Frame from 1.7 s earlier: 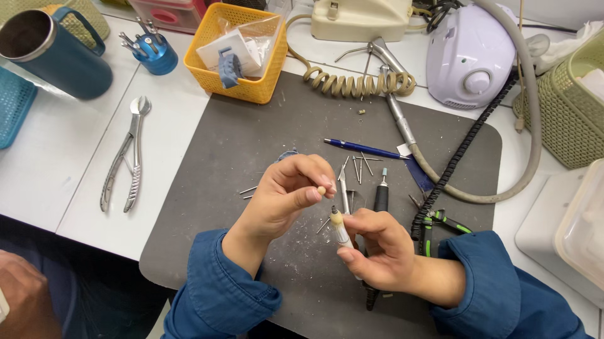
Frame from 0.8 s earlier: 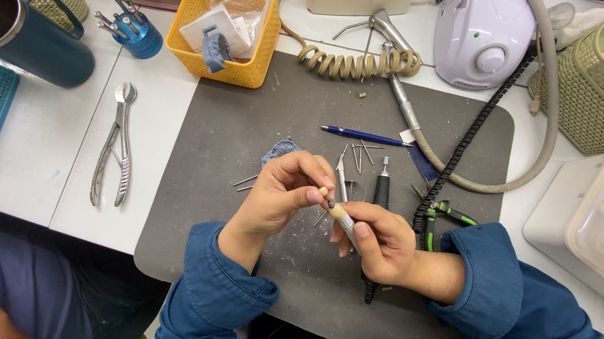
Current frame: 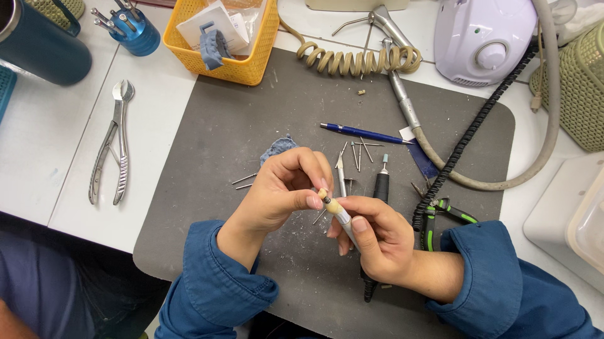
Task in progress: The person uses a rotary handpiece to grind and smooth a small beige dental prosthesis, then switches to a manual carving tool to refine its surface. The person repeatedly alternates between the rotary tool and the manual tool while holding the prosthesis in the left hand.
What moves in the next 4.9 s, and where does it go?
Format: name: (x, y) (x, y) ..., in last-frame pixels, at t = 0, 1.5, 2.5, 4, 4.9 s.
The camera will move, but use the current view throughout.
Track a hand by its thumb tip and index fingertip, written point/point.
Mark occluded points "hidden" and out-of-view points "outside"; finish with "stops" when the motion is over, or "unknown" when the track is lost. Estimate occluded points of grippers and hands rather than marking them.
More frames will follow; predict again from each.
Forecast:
small beige dental crown: (323, 193) (333, 190) (343, 200) (355, 191) (353, 202)
white holder stick with beige tip: (345, 224) (342, 211) (357, 230) (360, 216) (362, 233)
left hand: (321, 203)/(315, 189) (326, 191)/(324, 188) (335, 200)/(338, 192) (352, 197)/(356, 186) (345, 208)/(353, 198)
right hand: (358, 223)/(341, 202) (344, 229)/(351, 213) (368, 229)/(356, 208) (357, 230)/(370, 214) (358, 239)/(366, 219)

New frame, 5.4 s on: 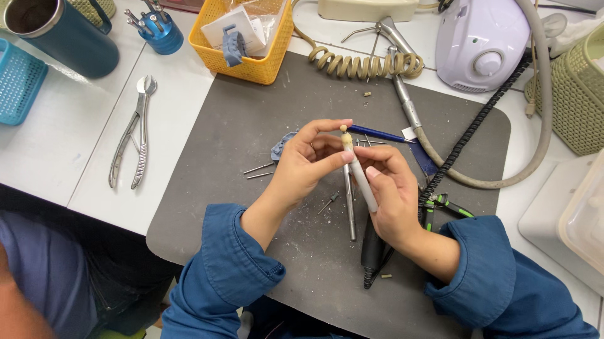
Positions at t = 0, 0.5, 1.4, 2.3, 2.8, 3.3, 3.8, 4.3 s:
small beige dental crown: (343, 128) (290, 100) (332, 131) (345, 118) (359, 129) stops
white holder stick with beige tip: (361, 176) (309, 162) (326, 195) (330, 178) (342, 185) stops
silver carving knife: (350, 202) (344, 199) (397, 193) (398, 180) (388, 196) stops
left hand: (347, 156)/(347, 122) (291, 129)/(295, 95) (327, 147)/(332, 127) (332, 134)/(349, 113) (349, 141)/(361, 126) (350, 141)/(360, 131) stops
right hand: (373, 173)/(363, 155) (335, 204)/(322, 169) (382, 200)/(381, 171) (382, 169)/(388, 155) (383, 179)/(385, 167) (385, 179)/(381, 168) (379, 179)/(377, 168) (378, 177)/(376, 167)

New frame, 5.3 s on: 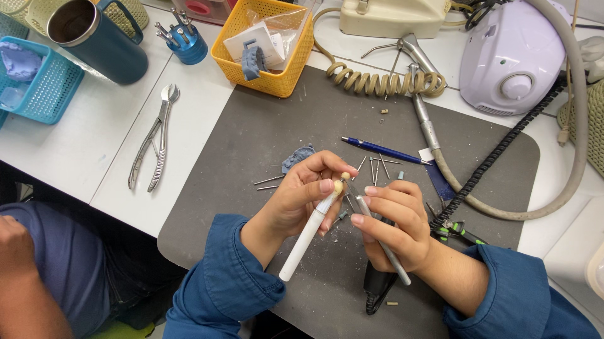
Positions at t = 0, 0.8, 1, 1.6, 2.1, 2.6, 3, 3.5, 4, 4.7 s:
small beige dental crown: (345, 176) (345, 175) (343, 173) (341, 172) (341, 172) (329, 170) (333, 173) (339, 162) (331, 172) (331, 180)
white holder stick with beige tip: (311, 232) (308, 231) (308, 230) (306, 226) (307, 226) (330, 218) (339, 202) (343, 193) (340, 199) (339, 205)
silver carving knife: (380, 234) (382, 233) (384, 235) (381, 238) (383, 238) (370, 221) (364, 232) (366, 223) (365, 224) (368, 230)
left hand: (329, 181)/(350, 172) (331, 180)/(348, 172) (328, 179)/(346, 170) (328, 180)/(343, 169) (328, 181)/(342, 170) (336, 197)/(327, 165) (345, 197)/(327, 165) (352, 200)/(333, 160) (351, 207)/(325, 169) (353, 213)/(324, 178)
right hand: (360, 223)/(357, 218) (364, 223)/(361, 217) (366, 226)/(361, 216) (366, 228)/(363, 217) (368, 228)/(365, 217) (339, 231)/(343, 202) (333, 221)/(342, 209) (339, 212)/(344, 199) (338, 217)/(346, 207) (339, 223)/(346, 213)

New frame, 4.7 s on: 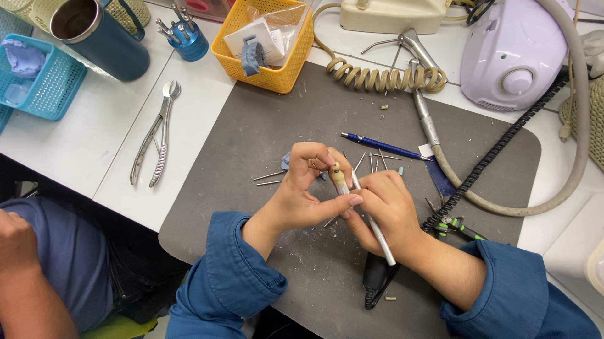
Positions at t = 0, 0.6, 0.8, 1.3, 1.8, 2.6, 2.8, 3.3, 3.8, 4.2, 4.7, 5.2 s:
white holder stick with beige tip: (343, 191) (340, 192) (343, 206) (325, 225) (323, 225) (327, 224) (327, 222) (314, 223) (308, 221) stops
silver carving knife: (371, 217) (370, 211) (386, 208) (391, 224) (387, 228) (390, 228) (388, 226) (384, 231) stops
left hand: (357, 199)/(329, 164) (350, 196)/(325, 161) (348, 196)/(324, 156) (335, 193)/(338, 153) (335, 192)/(340, 153) (339, 192)/(341, 154) (343, 196)/(339, 155) (342, 200)/(337, 159) (340, 198)/(338, 161) stops
right hand: (343, 210)/(349, 200) (344, 213)/(348, 195) (360, 208)/(360, 191) (370, 224)/(363, 199) (367, 220)/(359, 206) (369, 214)/(363, 204) (370, 214)/(363, 204) (366, 219)/(356, 206) stops

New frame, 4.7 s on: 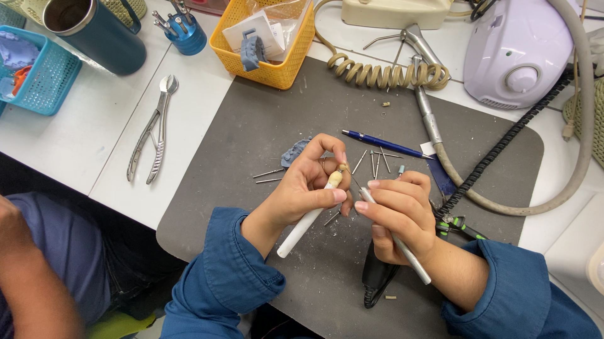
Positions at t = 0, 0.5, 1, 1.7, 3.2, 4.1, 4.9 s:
silver carving knife: (392, 232) (390, 233) (388, 233) (384, 232) (379, 232) stops
right hand: (372, 220)/(363, 207) (371, 219)/(361, 207) (371, 222)/(360, 207) (367, 220)/(356, 208) (362, 221)/(350, 206) (359, 218)/(347, 206) (357, 215)/(346, 206)

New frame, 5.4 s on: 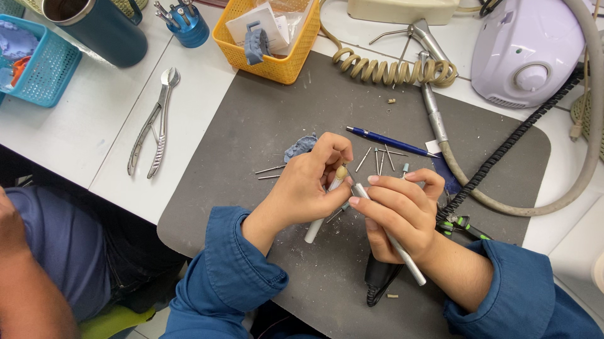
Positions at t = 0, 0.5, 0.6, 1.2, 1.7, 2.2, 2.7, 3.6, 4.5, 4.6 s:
white holder stick with beige tip: (320, 215) (320, 214) (320, 214) (321, 212) (321, 212) (325, 208) (319, 203) (309, 206) (303, 201) (301, 197)
left hand: (351, 182)/(345, 156) (350, 179)/(345, 155) (349, 180)/(345, 156) (351, 179)/(346, 154) (350, 178)/(347, 154) (356, 179)/(348, 152) (349, 174)/(350, 150) (337, 165)/(346, 154) (333, 161)/(347, 155) (332, 157)/(347, 153)
right hand: (368, 210)/(357, 199) (368, 209)/(357, 199) (367, 209)/(357, 200) (369, 206)/(360, 197) (370, 210)/(358, 198) (381, 210)/(370, 196) (378, 210)/(366, 197) stops

